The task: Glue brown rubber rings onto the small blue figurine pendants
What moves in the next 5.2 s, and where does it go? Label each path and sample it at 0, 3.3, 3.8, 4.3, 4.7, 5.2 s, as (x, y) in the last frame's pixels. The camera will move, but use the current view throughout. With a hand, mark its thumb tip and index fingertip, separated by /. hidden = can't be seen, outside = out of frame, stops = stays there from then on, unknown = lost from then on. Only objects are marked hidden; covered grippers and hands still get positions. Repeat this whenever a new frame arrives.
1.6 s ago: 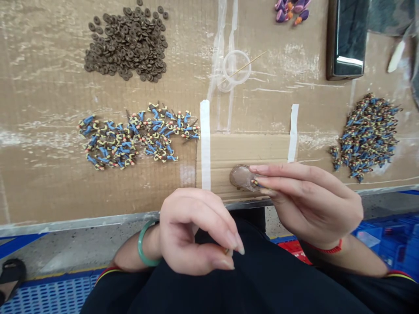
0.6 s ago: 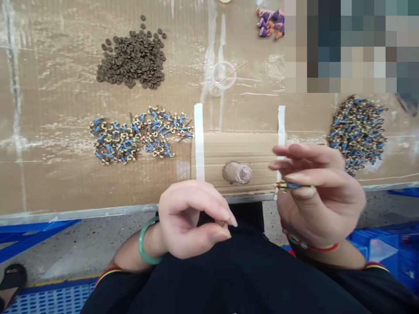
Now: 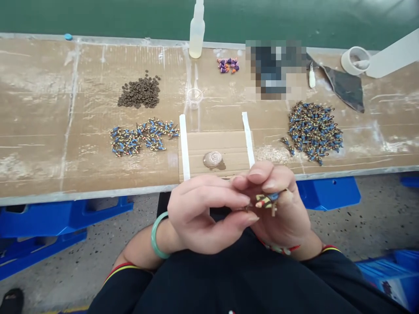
small blue figurine pendant: (268, 200) (266, 234) (284, 215) (295, 229) (288, 224) (282, 220)
brown rubber ring: (247, 208) (258, 230) hidden hidden hidden hidden
left hand: (262, 220)/(245, 209) (255, 240)/(289, 243) (277, 256)/(283, 208) (302, 255)/(298, 219) (304, 238)/(290, 221) (292, 226)/(281, 217)

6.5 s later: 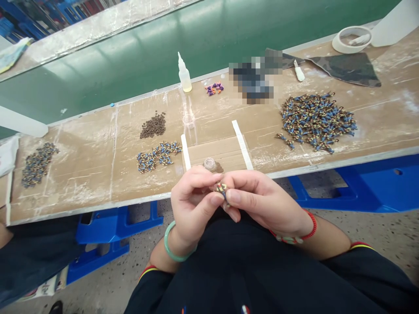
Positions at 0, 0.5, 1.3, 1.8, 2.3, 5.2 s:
small blue figurine pendant: (223, 192) (229, 194) (254, 174) (309, 144) hidden hidden
left hand: (221, 198)/(225, 180) (225, 201)/(233, 186) (238, 188)/(239, 179) unknown
right hand: (222, 193)/(235, 213) (229, 194)/(238, 214) (264, 168)/(263, 190) (316, 139)/(312, 147) (254, 193)/(254, 190) unknown

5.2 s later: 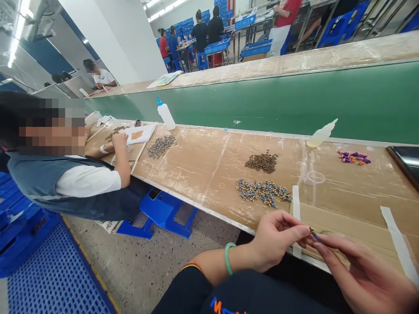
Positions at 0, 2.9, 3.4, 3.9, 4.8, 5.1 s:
small blue figurine pendant: (314, 235) hidden hidden hidden (375, 225) (414, 225)
left hand: (317, 232)/(301, 231) (368, 200)/(335, 207) (259, 176)/(248, 186) (238, 170)/(233, 169) (239, 165)/(237, 165) (262, 175)/(262, 178)

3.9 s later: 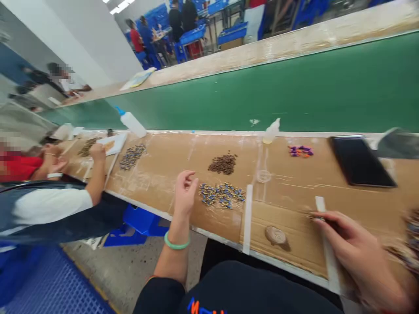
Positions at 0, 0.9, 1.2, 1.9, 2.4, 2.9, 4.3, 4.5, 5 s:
small blue figurine pendant: hidden (315, 218) (338, 219) outside (396, 256) (360, 240) outside outside (297, 247)
brown rubber ring: hidden hidden hidden hidden hidden hidden (304, 309) (289, 293) (255, 246)
left hand: (200, 178)/(197, 176) (209, 169)/(207, 169) (221, 181)/(221, 184) outside/(333, 287) (337, 277)/(318, 268) (336, 294)/(318, 282) outside/(302, 309) outside/(292, 296) (260, 248)/(257, 246)

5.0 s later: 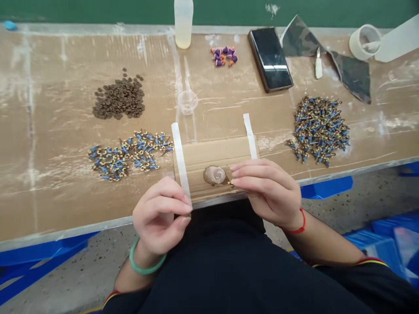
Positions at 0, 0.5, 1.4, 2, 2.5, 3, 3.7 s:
small blue figurine pendant: (232, 183) (223, 177) (222, 178) (221, 178) (220, 177) (239, 186) (292, 269)
brown rubber ring: (189, 215) (184, 216) (184, 213) (182, 211) (182, 211) (192, 208) (262, 259)
left hand: (194, 215)/(191, 212) (188, 215)/(186, 216) (186, 212)/(186, 212) (185, 210)/(185, 210) (184, 210)/(184, 211) (195, 207)/(194, 210) (266, 261)/(261, 264)
right hand: (240, 183)/(229, 190) (232, 176)/(216, 181) (234, 176)/(217, 179) (234, 175)/(218, 180) (233, 177)/(212, 182) (243, 184)/(233, 180) (294, 258)/(303, 273)

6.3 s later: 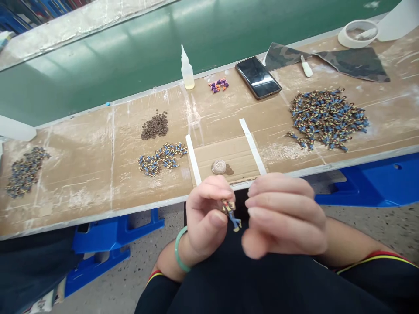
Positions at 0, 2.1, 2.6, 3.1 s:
small blue figurine pendant: (232, 216) (228, 210) (223, 215) (217, 221)
left hand: (223, 221)/(237, 206) (255, 253)/(232, 205) unknown

